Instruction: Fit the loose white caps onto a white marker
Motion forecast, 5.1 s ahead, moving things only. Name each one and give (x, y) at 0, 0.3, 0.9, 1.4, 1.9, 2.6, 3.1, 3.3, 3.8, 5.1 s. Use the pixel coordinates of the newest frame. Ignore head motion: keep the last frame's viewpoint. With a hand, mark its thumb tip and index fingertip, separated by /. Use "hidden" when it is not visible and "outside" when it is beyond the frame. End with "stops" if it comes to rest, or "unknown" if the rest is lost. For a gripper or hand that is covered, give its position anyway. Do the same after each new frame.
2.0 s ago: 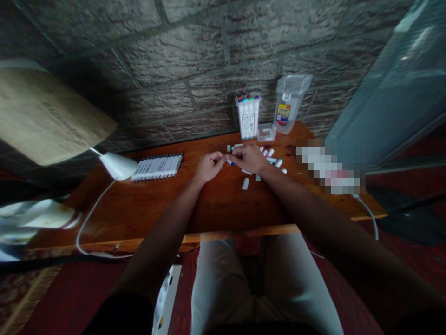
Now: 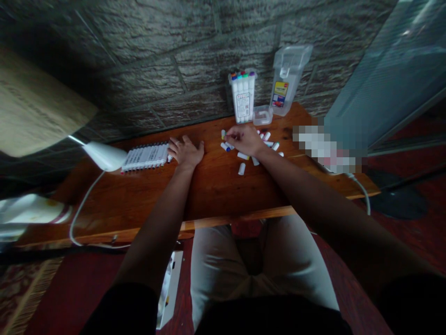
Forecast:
white marker: (170, 156) (178, 152) (194, 145) (194, 147) (201, 147) (207, 144) (205, 144) (205, 149) stops
left hand: (202, 142)/(184, 138) (202, 142)/(189, 138) (200, 144)/(202, 134) (206, 143)/(205, 137) (207, 144)/(205, 142) (207, 145)/(213, 139) (209, 145)/(212, 140) (211, 150)/(214, 147) stops
right hand: (225, 138)/(226, 141) (226, 137)/(226, 141) (224, 138)/(226, 140) (224, 140)/(225, 142) (228, 123)/(234, 132) (238, 113)/(245, 132) (224, 133)/(234, 145) (228, 132)/(236, 145) stops

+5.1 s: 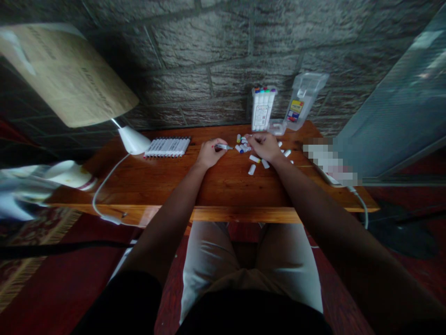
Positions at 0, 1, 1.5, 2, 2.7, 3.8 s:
white marker: (220, 146) (224, 135) (219, 134) (218, 135) (216, 134) (220, 138)
left hand: (225, 150)/(227, 147) (221, 145)/(229, 134) (223, 136)/(225, 134) (227, 138)/(214, 136) (224, 135)/(220, 142) (228, 140)/(224, 145)

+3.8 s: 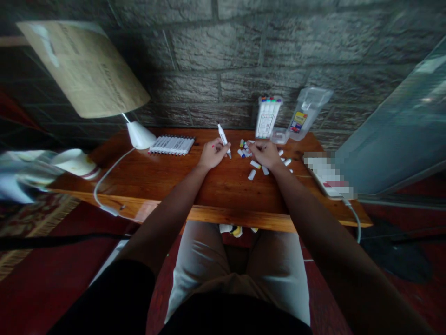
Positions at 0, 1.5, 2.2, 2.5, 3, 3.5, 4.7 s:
white marker: (224, 140) (216, 135) stops
left hand: (232, 143)/(227, 148) (222, 134)/(220, 144) stops
right hand: (246, 140)/(250, 154) (245, 149)/(244, 147) (248, 144)/(244, 143) (247, 146)/(245, 144) (249, 144)/(248, 143) (248, 141)/(244, 146) (250, 142)/(249, 137)

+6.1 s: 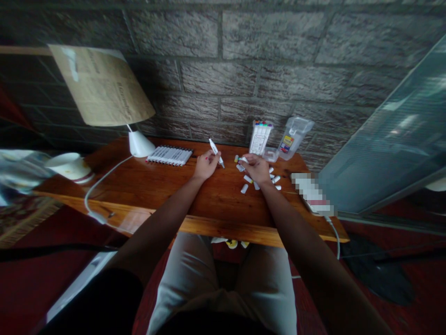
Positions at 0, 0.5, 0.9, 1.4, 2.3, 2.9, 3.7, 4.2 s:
white marker cap: (244, 159) (243, 161) (241, 160) (239, 161) (240, 164) (238, 167) stops
left hand: (220, 153)/(219, 159) (219, 151)/(218, 157) (217, 148)/(216, 156) (212, 153)/(213, 157) (211, 148)/(211, 153) (217, 145)/(215, 157) (218, 148)/(216, 157) (221, 154)/(219, 157)
right hand: (239, 161)/(241, 158) (238, 162)/(240, 158) (238, 163)/(238, 158) (235, 163)/(238, 162) (235, 167)/(236, 167) (235, 171)/(233, 168) stops

